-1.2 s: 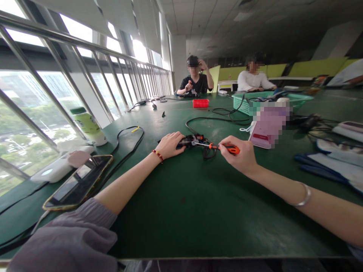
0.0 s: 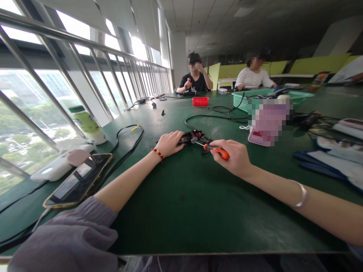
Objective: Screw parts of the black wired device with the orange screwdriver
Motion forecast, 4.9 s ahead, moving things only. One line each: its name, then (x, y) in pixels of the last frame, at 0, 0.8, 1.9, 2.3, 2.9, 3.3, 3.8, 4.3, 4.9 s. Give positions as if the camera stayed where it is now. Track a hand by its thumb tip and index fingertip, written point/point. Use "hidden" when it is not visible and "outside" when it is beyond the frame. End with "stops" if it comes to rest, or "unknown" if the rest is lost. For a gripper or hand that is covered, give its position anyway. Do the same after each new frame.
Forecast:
orange and black screwdriver: (212, 150) (209, 146) (208, 143) (210, 146) (208, 143) (209, 143) (208, 145) (213, 143) (213, 141)
right hand: (212, 152)/(211, 146) (211, 153)/(212, 139) (212, 152)/(212, 137) (211, 152)/(210, 139) (212, 153)/(210, 139) (213, 152)/(211, 139) (211, 153)/(211, 139) (215, 148)/(216, 136) (219, 145)/(217, 133)

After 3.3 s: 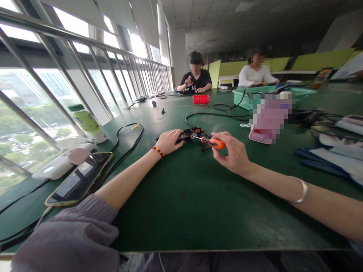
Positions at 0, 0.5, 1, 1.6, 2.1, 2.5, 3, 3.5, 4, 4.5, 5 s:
right hand: (213, 149)/(211, 136) (211, 151)/(211, 137) (216, 146)/(216, 133) (220, 143)/(218, 130) (217, 145)/(217, 134) (215, 148)/(214, 138) (215, 148)/(214, 137) (212, 151)/(211, 141) (214, 148)/(213, 138) (213, 150)/(211, 140) (213, 149)/(212, 142)

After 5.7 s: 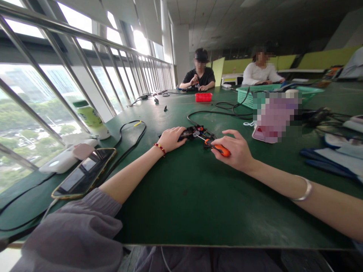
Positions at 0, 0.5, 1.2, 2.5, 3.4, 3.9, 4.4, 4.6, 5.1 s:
orange and black screwdriver: (212, 145) (210, 153) (207, 156) (206, 156) (210, 154) (210, 153) (210, 153) (210, 153) (221, 142)
black wired device: (185, 134) (185, 133) (148, 130) (150, 125) (192, 136) stops
left hand: (186, 139)/(186, 131) (186, 138)/(186, 130) (154, 133)/(150, 129) (154, 129)/(152, 122) (156, 132)/(160, 127) (154, 135)/(158, 136) unknown
right hand: (214, 150)/(213, 145) (210, 167)/(205, 160) (209, 168)/(203, 162) (209, 168)/(203, 161) (209, 162)/(207, 158) (208, 161)/(206, 157) (209, 161)/(206, 156) (209, 161)/(206, 157) (217, 146)/(217, 145)

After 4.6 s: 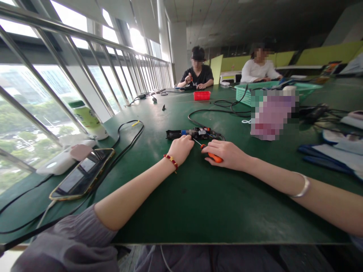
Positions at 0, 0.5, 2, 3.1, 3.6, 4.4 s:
orange and black screwdriver: (208, 151) (219, 140) (219, 145) (217, 148) (216, 149) (214, 149)
black wired device: (189, 134) (189, 134) (185, 136) (182, 136) stops
left hand: (190, 146)/(191, 148) (188, 144)/(191, 145) (190, 142)/(190, 142) (187, 134)/(188, 135) (187, 135)/(187, 136) (188, 135)/(190, 134)
right hand: (207, 159)/(204, 155) (215, 145)/(214, 143) (215, 150)/(215, 149) (213, 153)/(213, 152) (212, 155)/(212, 152) (211, 156)/(211, 153)

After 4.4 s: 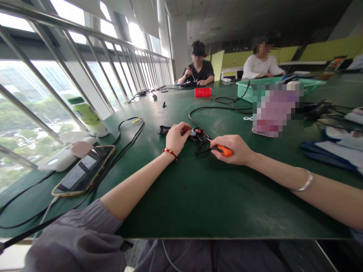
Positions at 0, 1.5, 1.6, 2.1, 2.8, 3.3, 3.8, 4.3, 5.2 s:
orange and black screwdriver: (216, 146) (214, 148) (214, 148) (214, 148) (218, 138) (213, 135) (218, 137) (216, 139) (215, 139)
left hand: (189, 132)/(191, 131) (195, 137)/(198, 135) (195, 135)/(198, 134) (193, 134)/(196, 134) (194, 136)/(195, 135) (194, 136)/(189, 125) stops
right hand: (213, 153)/(213, 150) (211, 157)/(212, 153) (211, 157)/(212, 153) (211, 158)/(211, 153) (216, 142)/(215, 139) (216, 143)/(211, 137) (219, 141)/(220, 140) (217, 142)/(217, 141) (216, 143)/(216, 142)

